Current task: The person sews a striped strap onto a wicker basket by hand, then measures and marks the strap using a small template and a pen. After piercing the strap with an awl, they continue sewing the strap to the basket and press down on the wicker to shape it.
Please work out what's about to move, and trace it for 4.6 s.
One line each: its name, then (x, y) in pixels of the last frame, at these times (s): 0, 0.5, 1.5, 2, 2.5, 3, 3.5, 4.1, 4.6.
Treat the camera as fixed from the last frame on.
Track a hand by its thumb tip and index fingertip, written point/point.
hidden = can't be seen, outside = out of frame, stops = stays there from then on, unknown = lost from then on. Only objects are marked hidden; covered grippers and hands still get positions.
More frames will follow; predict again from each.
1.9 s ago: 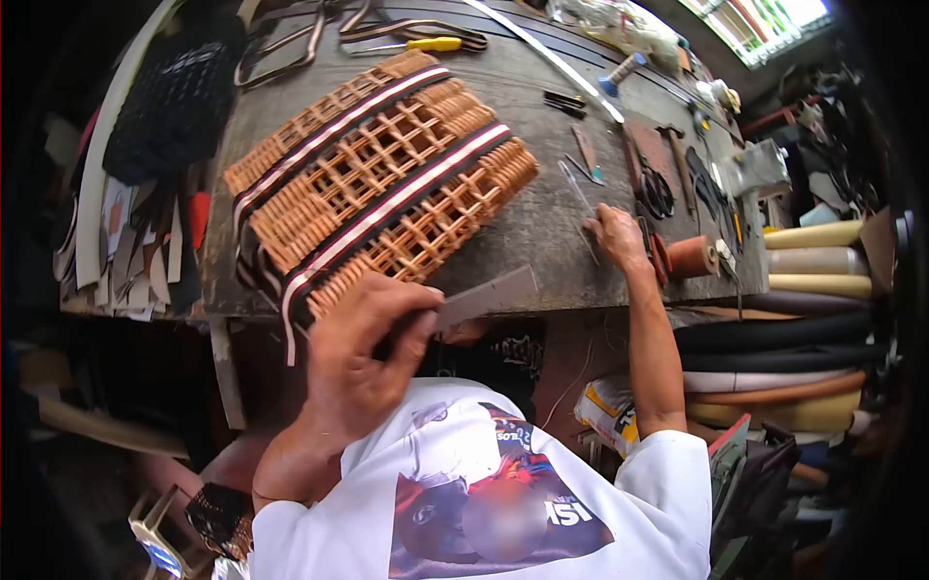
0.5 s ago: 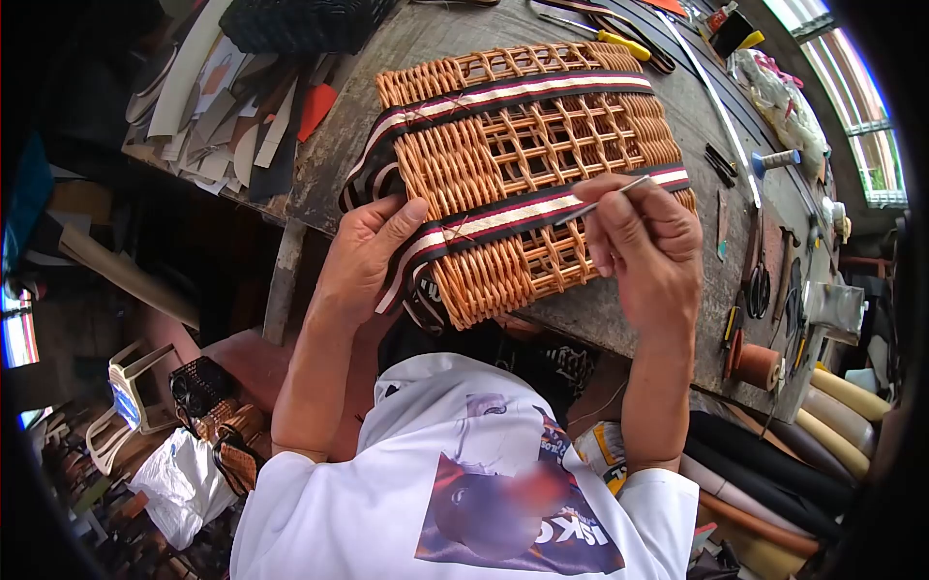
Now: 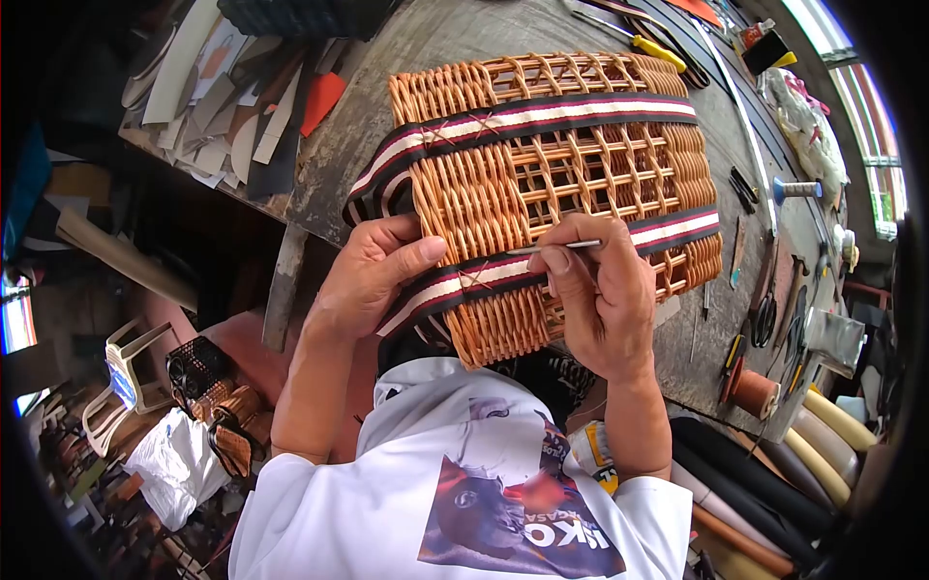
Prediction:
wicker basket with striped straps: (549, 196) (543, 192) (533, 175) (538, 181) (545, 187) stops
large metal needle: (556, 246) (549, 253) (549, 272) (543, 277) (545, 279) (545, 279) (547, 277) (544, 278) (530, 275)
right hand: (545, 256)/(554, 237) (540, 262)/(546, 243) (540, 279)/(546, 265) (536, 284)/(538, 262) (542, 286)/(542, 264) (540, 288)/(541, 263) (541, 284)/(546, 264) (538, 286)/(541, 265) (526, 277)/(523, 262)

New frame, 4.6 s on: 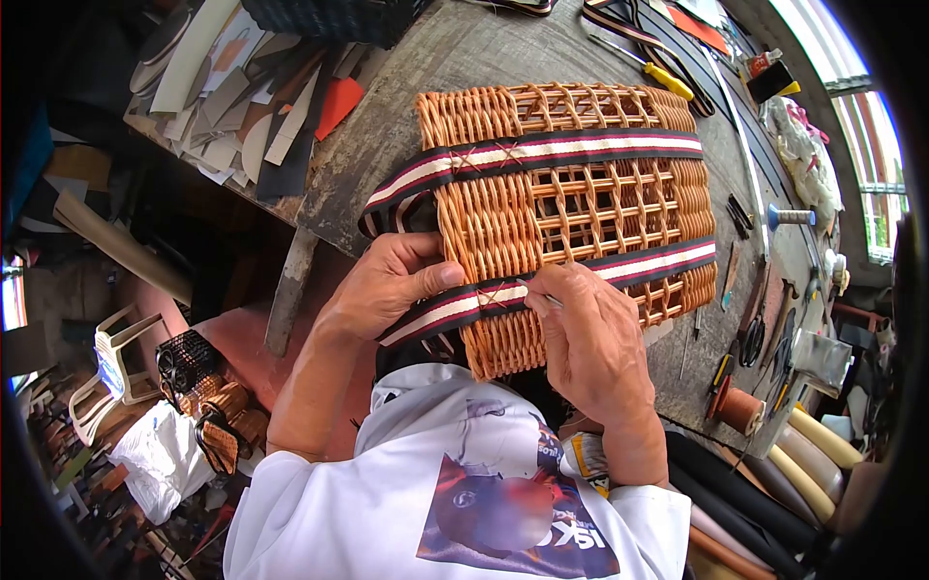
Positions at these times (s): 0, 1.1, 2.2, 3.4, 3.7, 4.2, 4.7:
wicker basket with striped straps: (563, 217) (563, 216) (609, 203) (609, 189) (608, 187) (652, 250) (611, 183)
large metal needle: (549, 299) hidden hidden hidden hidden (635, 544) (623, 539)
length of orange-brown thread: hidden hidden hidden (568, 395) (578, 393) (541, 413) (526, 470)
left hand: (462, 272)/(480, 254) (464, 267)/(486, 261) (552, 315)/(570, 304) (569, 330)/(579, 334) (565, 307)/(564, 306) (520, 269)/(551, 285) (470, 209)/(475, 175)
right hand: (544, 300)/(543, 287) (514, 310)/(506, 297) (595, 407)/(601, 399) (611, 493)/(610, 488) (643, 505)/(648, 494) (639, 542)/(640, 537) outside

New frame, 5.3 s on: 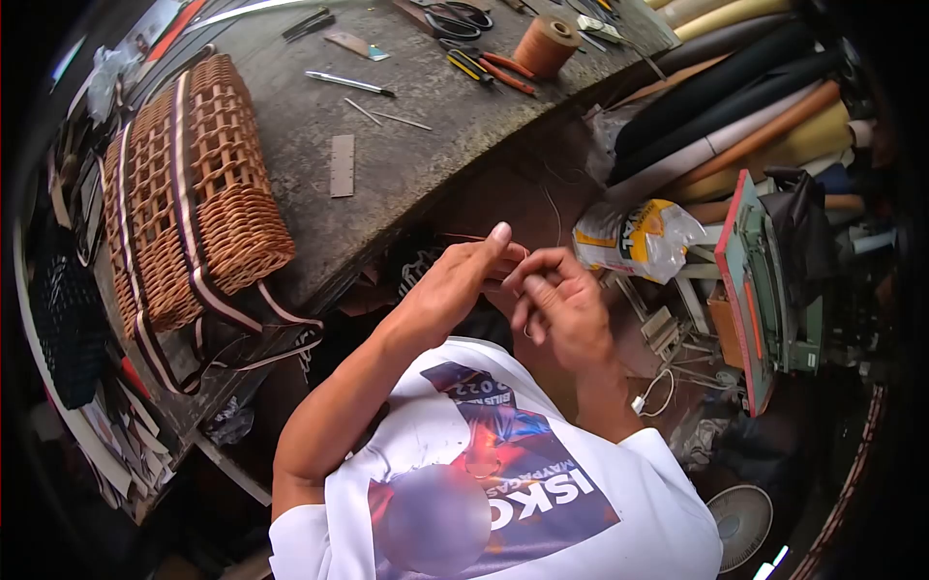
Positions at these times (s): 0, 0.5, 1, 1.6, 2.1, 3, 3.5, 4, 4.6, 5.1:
wicker basket with striped straps: (192, 196) (192, 196) (192, 196) (192, 196) (205, 199) (220, 205) (223, 206) (223, 207) (242, 223) (262, 245)
large metal needle: (528, 325) (499, 286) (460, 238) (457, 212) hidden hidden hidden hidden hidden hidden
length of orange-brown thread: (472, 239) (443, 293) (423, 214) (355, 214) (250, 298) hidden hidden hidden (249, 274) (249, 274)
left hand: (507, 235)/(526, 259) (441, 194)/(460, 194) (432, 224)/(457, 243) (169, 361)/(119, 316) (168, 340)/(139, 304) (232, 277)/(209, 240) (233, 277)/(210, 240) (230, 280)/(206, 238) (215, 194)/(228, 169) (220, 170)/(226, 153)
right hand: (529, 277)/(524, 266) (479, 346)/(469, 342) (465, 221)/(451, 201) (508, 216)/(499, 212) (303, 266)/(297, 271) (286, 228)/(287, 188) (291, 185)/(270, 198) (295, 181)/(263, 203) (280, 152)/(255, 176) (281, 168)/(271, 164)

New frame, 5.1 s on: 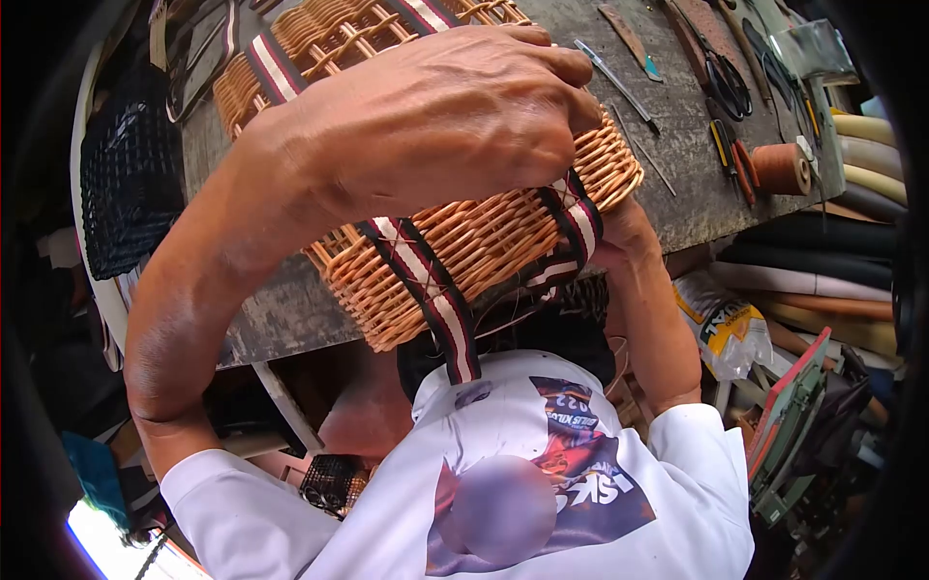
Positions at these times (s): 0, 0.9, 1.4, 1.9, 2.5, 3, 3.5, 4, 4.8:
wicker basket with striped straps: (443, 210) (466, 245) (459, 221) (465, 223) (463, 235) (461, 239) (460, 241) (465, 239) (429, 119)
left hand: (520, 164)/(535, 142) (552, 205)/(551, 170) (601, 174)/(600, 144) (593, 165)/(597, 135) (540, 190)/(550, 158) (502, 204)/(515, 175) (488, 206)/(504, 175) (509, 192)/(528, 164) (494, 211)/(529, 174)
right hand: (566, 184)/(539, 157) (602, 164)/(547, 155) (582, 198)/(545, 161) (586, 187)/(550, 164) (568, 198)/(548, 157) (580, 180)/(550, 149) (565, 164)/(539, 148) (582, 166)/(540, 163) (580, 173)/(535, 143)

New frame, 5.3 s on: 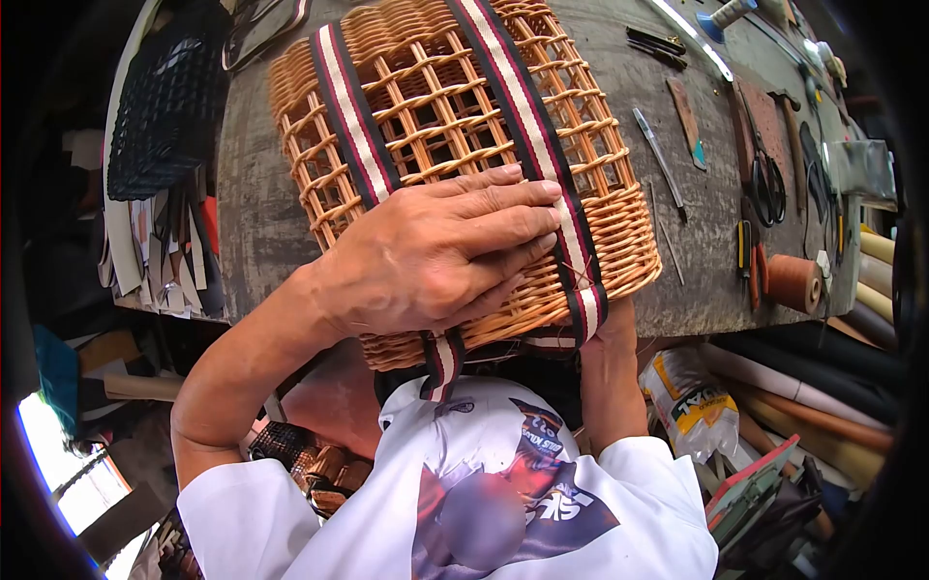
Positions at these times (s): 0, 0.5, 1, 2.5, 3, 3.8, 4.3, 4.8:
wicker basket with striped straps: (462, 167) (457, 162) (466, 164) (461, 154) (446, 159) (436, 168) stops
left hand: (505, 270)/(547, 245) (508, 270)/(551, 242) (506, 267)/(547, 243) (506, 275)/(551, 245) (510, 277)/(551, 245) (507, 282)/(549, 244) (506, 284)/(545, 250) (508, 293)/(551, 253)
right hand: (609, 253)/(569, 204) (615, 251)/(568, 199) (585, 277)/(570, 212) (577, 292)/(569, 212) (578, 256)/(555, 199) (587, 285)/(553, 241) (597, 274)/(548, 254) (606, 244)/(564, 204)

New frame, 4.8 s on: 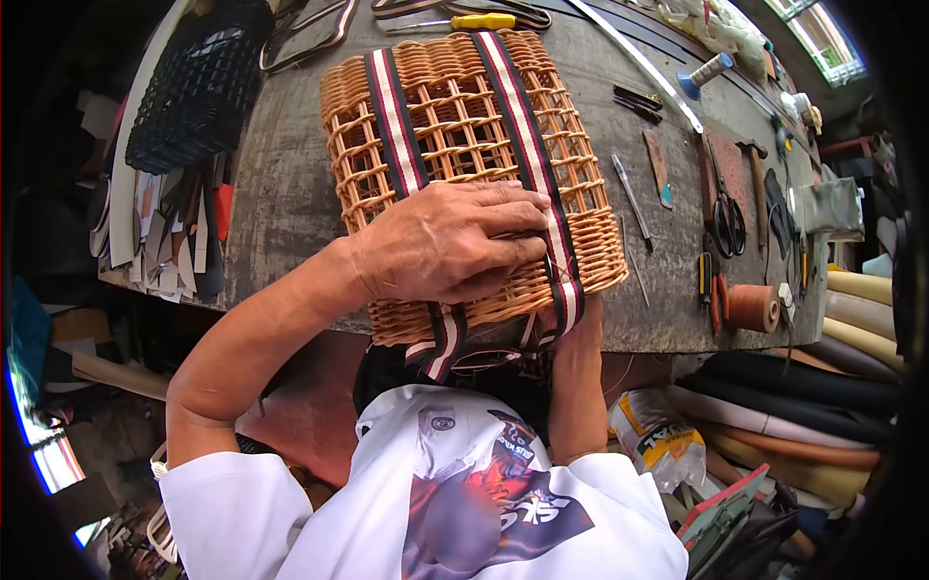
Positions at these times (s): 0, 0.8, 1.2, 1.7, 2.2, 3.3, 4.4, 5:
wicker basket with striped straps: (469, 177) (467, 177) (464, 191) (446, 206) (456, 206) (427, 217) (415, 255) (415, 255)
length of orange-brown thread: hidden hidden hidden hidden (596, 261) (728, 268) hidden (712, 222)
left hand: (509, 278)/(545, 246) (507, 265)/(533, 245) (504, 268)/(534, 241) (508, 272)/(533, 233) (509, 276)/(538, 231) (399, 335)/(468, 261) unknown
right hand: (583, 255)/(550, 226) (588, 259)/(557, 221) (631, 314)/(625, 310) (556, 282)/(584, 278) (640, 300)/(634, 264) unknown

